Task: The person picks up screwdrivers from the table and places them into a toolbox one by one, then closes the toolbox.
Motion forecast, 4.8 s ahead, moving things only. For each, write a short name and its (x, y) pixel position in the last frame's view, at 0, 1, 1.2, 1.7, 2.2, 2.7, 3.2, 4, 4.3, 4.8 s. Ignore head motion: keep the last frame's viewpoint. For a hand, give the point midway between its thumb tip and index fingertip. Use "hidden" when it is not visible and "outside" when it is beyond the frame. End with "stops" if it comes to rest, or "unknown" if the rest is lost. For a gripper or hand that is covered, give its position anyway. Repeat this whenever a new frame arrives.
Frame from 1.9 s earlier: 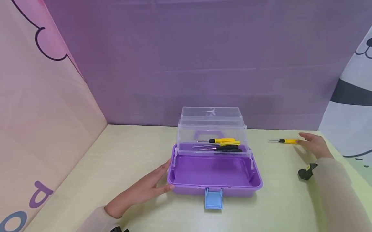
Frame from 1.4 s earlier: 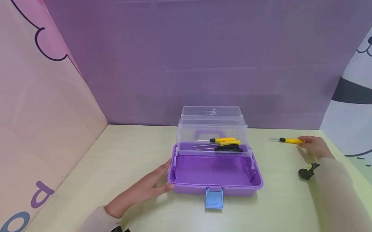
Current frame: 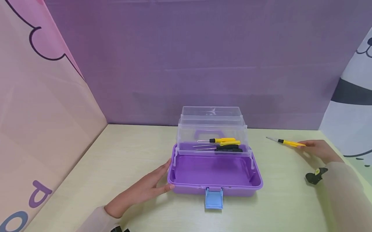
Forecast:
yellow screwdriver with black collar: (287, 142) (287, 143) (286, 143) (282, 143) (283, 141) (282, 138) (280, 136) (275, 133) (273, 134) (268, 135)
right hand: (289, 145) (288, 146) (287, 145) (284, 145) (284, 143) (284, 140) (282, 137) (278, 135) (276, 135) (271, 136)

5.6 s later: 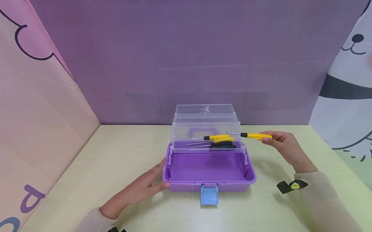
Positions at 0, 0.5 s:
yellow screwdriver with black collar: (251, 135) (243, 138)
right hand: (254, 136) (245, 139)

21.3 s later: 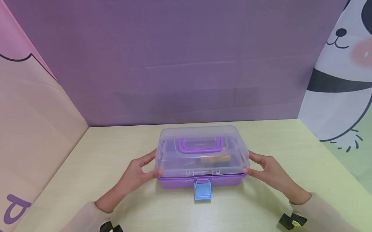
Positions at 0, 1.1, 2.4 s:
right hand: (235, 159) (236, 162) (210, 195)

